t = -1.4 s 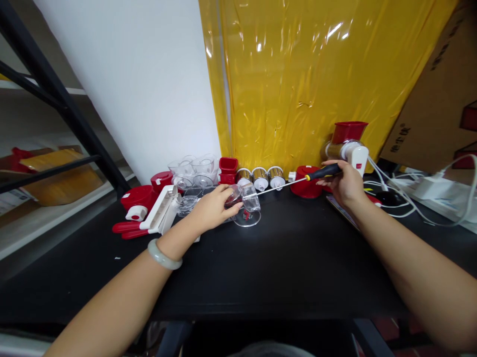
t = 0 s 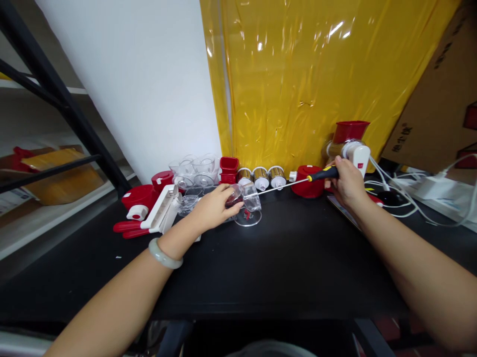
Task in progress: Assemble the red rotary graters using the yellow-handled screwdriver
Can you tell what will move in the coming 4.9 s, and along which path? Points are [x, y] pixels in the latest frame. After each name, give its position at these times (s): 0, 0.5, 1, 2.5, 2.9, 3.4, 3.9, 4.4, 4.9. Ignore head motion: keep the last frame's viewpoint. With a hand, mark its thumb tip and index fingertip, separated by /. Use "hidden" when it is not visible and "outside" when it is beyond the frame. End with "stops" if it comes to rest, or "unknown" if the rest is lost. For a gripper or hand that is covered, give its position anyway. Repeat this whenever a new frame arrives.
right hand: [335, 155]/[332, 167] [343, 163]/[334, 165] [337, 165]/[331, 164] [339, 164]/[329, 165] [336, 164]/[328, 165] [334, 163]/[328, 165] [334, 161]/[328, 165] [337, 163]/[329, 164] [333, 160]/[329, 164]

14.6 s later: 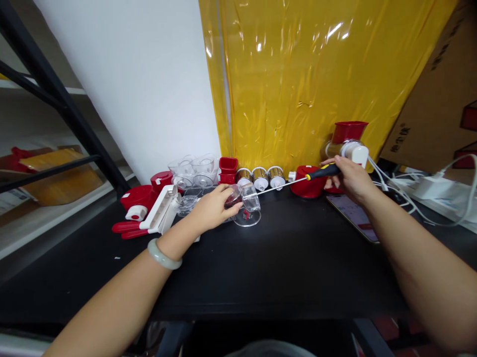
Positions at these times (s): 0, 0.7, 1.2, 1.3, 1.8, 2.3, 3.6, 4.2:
yellow and black screwdriver: [310, 177] [310, 177] [310, 177] [311, 177] [317, 175] [301, 181] [298, 199] [298, 199]
clear plastic grater housing: [244, 202] [244, 203] [244, 203] [244, 203] [245, 204] [243, 201] [239, 191] [238, 190]
red grater base with white knob: [307, 183] [307, 183] [307, 183] [307, 183] [307, 183] [307, 183] [304, 181] [308, 168]
left hand: [241, 204]/[234, 202] [241, 204]/[235, 202] [241, 205]/[235, 202] [241, 204]/[235, 202] [242, 206]/[235, 202] [242, 205]/[230, 204] [243, 207]/[228, 186] [243, 210]/[229, 178]
right hand: [332, 156]/[321, 164] [336, 157]/[324, 164] [331, 156]/[321, 165] [341, 153]/[323, 166] [341, 163]/[335, 161] [322, 167]/[321, 169] [297, 177]/[313, 164] [299, 167]/[314, 144]

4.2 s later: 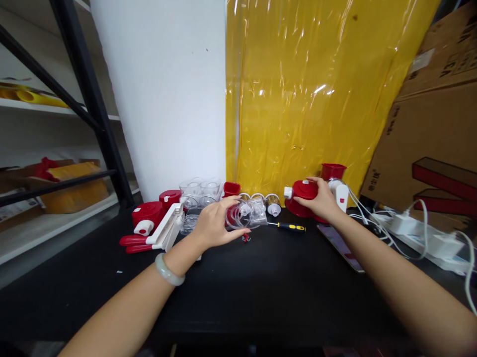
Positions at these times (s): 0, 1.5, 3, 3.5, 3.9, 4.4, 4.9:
clear plastic grater housing: [245, 213] [260, 197] [276, 203] [278, 204] [281, 204] [281, 205] [281, 208]
red grater base with white knob: [302, 199] [276, 238] stops
left hand: [248, 231]/[239, 202] [253, 208]/[277, 209] [274, 242]/[268, 215] [274, 240]/[271, 217] [273, 240]/[268, 216] [273, 240]/[269, 218] [273, 240]/[271, 220]
right hand: [295, 198]/[307, 179] [263, 185]/[261, 166] [272, 185]/[274, 175] [276, 177]/[281, 178] [277, 185]/[286, 179] [271, 182]/[277, 175] [268, 180]/[278, 178]

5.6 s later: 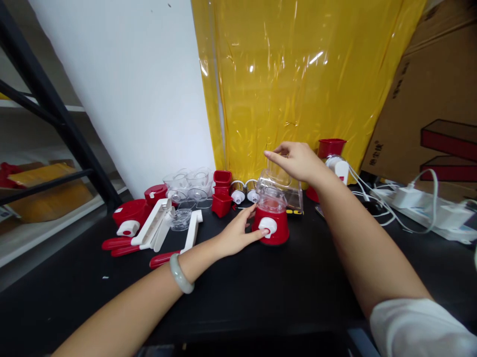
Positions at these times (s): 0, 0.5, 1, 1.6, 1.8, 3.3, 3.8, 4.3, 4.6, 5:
clear plastic grater housing: [278, 188] [283, 184] [281, 186] [271, 188] [269, 189] stops
red grater base with white knob: [271, 225] [273, 221] [279, 226] [270, 229] [269, 230] [265, 232] stops
steel grater drum with white end: hidden hidden hidden hidden hidden hidden hidden [297, 153] [318, 181] [301, 193]
left hand: [268, 232]/[261, 203] [271, 240]/[264, 203] [257, 220]/[251, 192] [261, 225]/[257, 204] [262, 226]/[257, 204] [263, 227]/[257, 207] [263, 226]/[257, 208] [261, 219]/[239, 179] [252, 216]/[230, 182] [250, 227]/[245, 196]
right hand: [265, 153]/[273, 156] [273, 147]/[279, 157] [267, 154]/[268, 158] [263, 157]/[258, 160] [260, 156]/[257, 160] unknown

